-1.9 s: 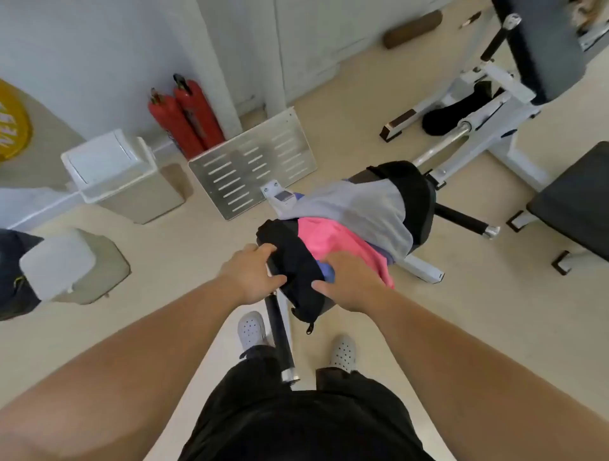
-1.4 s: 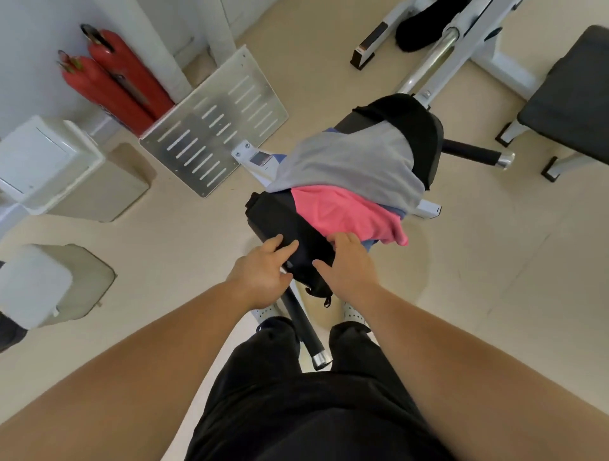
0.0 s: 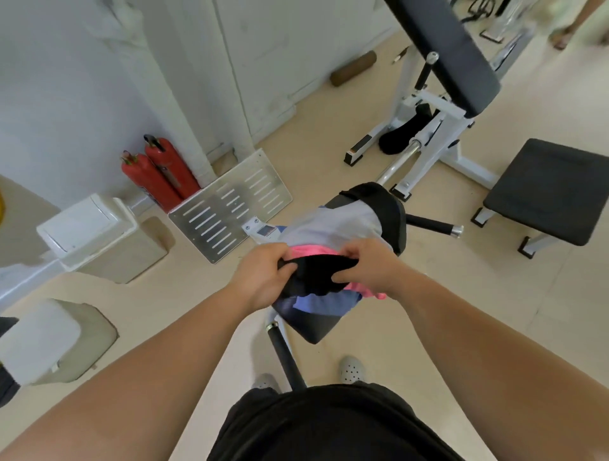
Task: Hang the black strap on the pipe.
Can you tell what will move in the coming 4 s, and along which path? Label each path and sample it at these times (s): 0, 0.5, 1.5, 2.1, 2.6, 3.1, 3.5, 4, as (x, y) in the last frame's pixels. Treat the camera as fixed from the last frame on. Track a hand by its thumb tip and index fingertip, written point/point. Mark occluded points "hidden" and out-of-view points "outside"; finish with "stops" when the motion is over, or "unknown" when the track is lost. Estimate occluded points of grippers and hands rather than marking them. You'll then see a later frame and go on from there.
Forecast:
black strap: (313, 275) (303, 246) (340, 228) (309, 225) (157, 275) (72, 422) outside outside
black strap: (383, 207) (383, 207) (372, 215) (353, 187) (276, 246) (130, 300) (82, 309) (1, 295)
left hand: (292, 262)/(286, 266) (298, 239)/(295, 247) (332, 219)/(337, 225) (294, 212)/(305, 211) (107, 247)/(126, 243) outside/(20, 287) outside outside
right hand: (336, 278)/(345, 271) (306, 234)/(311, 212) (378, 225)/(393, 228) (365, 172)/(354, 165) (231, 224)/(199, 213) (44, 313)/outside (37, 310)/(12, 278) outside

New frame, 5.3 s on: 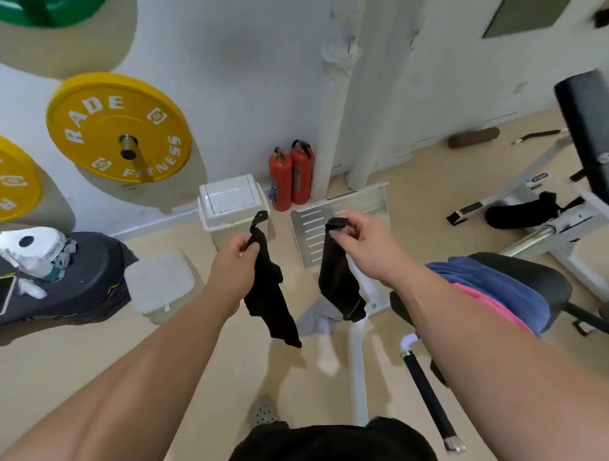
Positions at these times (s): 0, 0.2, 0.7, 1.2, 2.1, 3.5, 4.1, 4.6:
black strap: (267, 288) (235, 273) (220, 200) (257, 171) (240, 136) (282, 136) hidden hidden
black strap: (337, 274) (322, 251) (270, 203) (306, 154) (262, 89) (306, 101) (370, 92) (346, 72)
left hand: (253, 244)/(262, 250) (224, 221)/(232, 229) (200, 154)/(215, 152) (234, 124)/(242, 127) (259, 69)/(273, 69) (300, 52)/(308, 49) (373, 68)/(383, 65) (358, 51)/(363, 38)
right hand: (333, 232)/(331, 234) (314, 209)/(314, 210) (293, 153)/(294, 148) (297, 124)/(292, 128) (264, 65)/(267, 54) (318, 61)/(315, 54) (367, 53)/(369, 44) (359, 38)/(356, 33)

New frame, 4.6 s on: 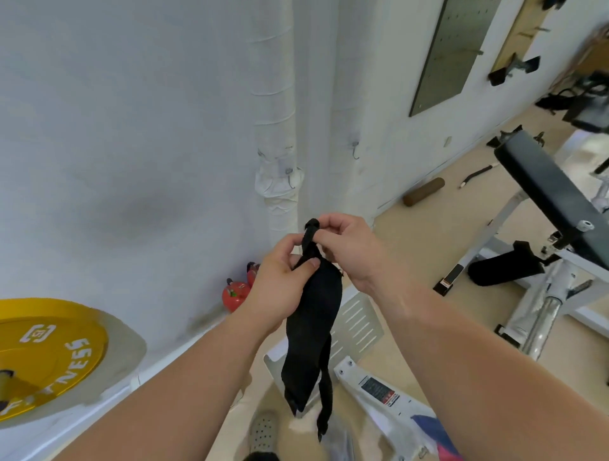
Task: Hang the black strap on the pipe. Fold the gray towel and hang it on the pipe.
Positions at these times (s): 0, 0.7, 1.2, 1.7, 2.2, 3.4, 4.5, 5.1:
black strap: (312, 318) (327, 252) (319, 249) (298, 208) (300, 225) (290, 233) stops
gray towel: (338, 442) (338, 442) (338, 442) (338, 442) (338, 442) (338, 442) outside (320, 407)
left hand: (317, 257)/(319, 242) (319, 204)/(331, 198) (297, 202)/(302, 205) (291, 191)/(294, 191) (287, 197)/(290, 201) (291, 328)/(288, 325) (316, 434)/(316, 423) (313, 413)/(306, 408)
right hand: (312, 239)/(307, 235) (326, 198)/(321, 196) (309, 198)/(309, 203) (299, 188)/(298, 192) (295, 193)/(295, 196) (329, 311)/(331, 304) (334, 449)/(340, 446) (329, 417)/(323, 406)

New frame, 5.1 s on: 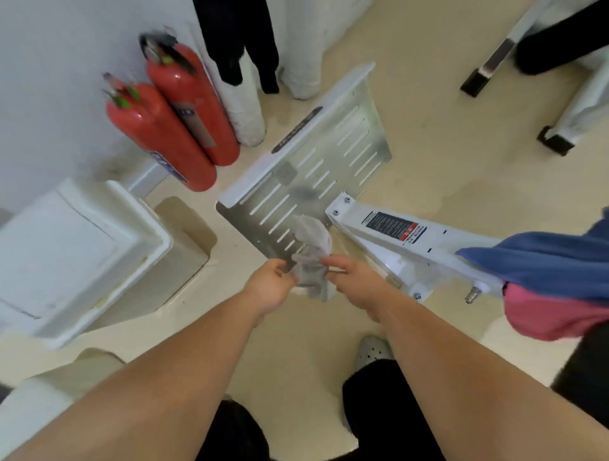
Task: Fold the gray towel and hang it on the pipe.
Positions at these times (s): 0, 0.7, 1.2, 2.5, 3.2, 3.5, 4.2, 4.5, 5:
gray towel: (312, 259) (223, 122) (258, 90) (187, 19) outside outside outside outside outside

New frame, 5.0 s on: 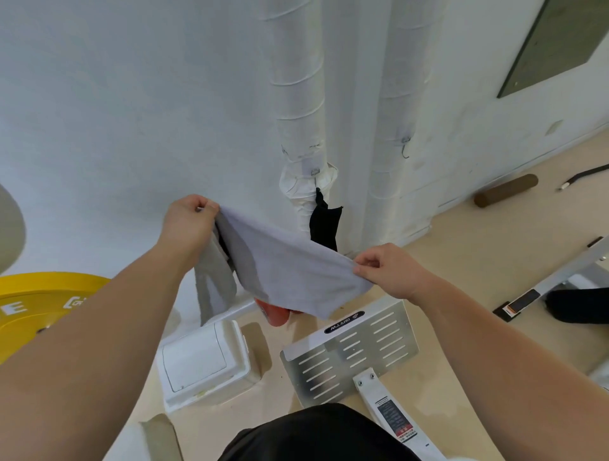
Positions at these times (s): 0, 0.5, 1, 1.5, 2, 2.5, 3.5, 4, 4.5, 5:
gray towel: (281, 266) (335, 324) (286, 313) (330, 335) (280, 273) (273, 262) (296, 260) (309, 265) (298, 296) (292, 291)
left hand: (214, 203)/(218, 209) (286, 262)/(294, 256) (295, 268)/(303, 272) (308, 280)/(310, 271) (246, 230)/(254, 222) (249, 196)/(256, 193) (215, 218)/(228, 218) (226, 222)/(235, 234) (275, 230)/(283, 241) (287, 241)/(293, 254)
right hand: (356, 268)/(353, 269) (309, 279)/(299, 261) (297, 282)/(304, 285) (297, 273)/(313, 274) (325, 291)/(327, 291) (302, 289)/(308, 280) (372, 213)/(373, 219) (378, 222)/(386, 237) (318, 245)/(302, 237) (291, 251)/(296, 248)

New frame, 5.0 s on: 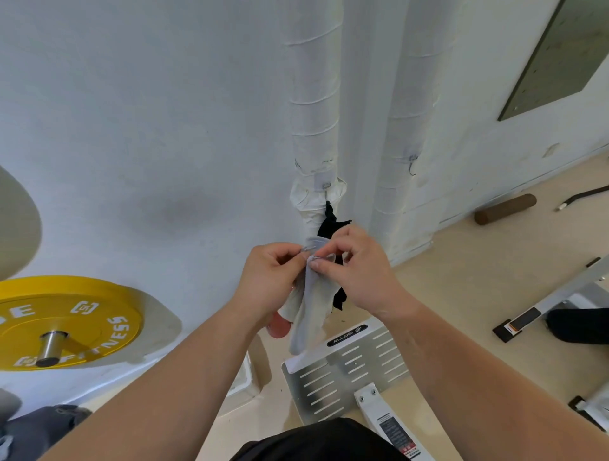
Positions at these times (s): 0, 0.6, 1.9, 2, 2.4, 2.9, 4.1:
gray towel: (310, 299) (316, 313) (332, 271) (328, 265) (310, 270) (328, 283) (318, 291)
left hand: (306, 252)/(312, 264) (301, 262)/(307, 260) (335, 232)/(332, 233) (329, 222)/(328, 223) (264, 215)/(261, 218) (291, 258)/(291, 257) (311, 265)/(322, 252)
right hand: (310, 261)/(315, 259) (328, 282)/(334, 275) (340, 269)/(343, 252) (342, 282)/(344, 270) (355, 304)/(363, 300) (368, 270)/(369, 272) (323, 268)/(326, 262)

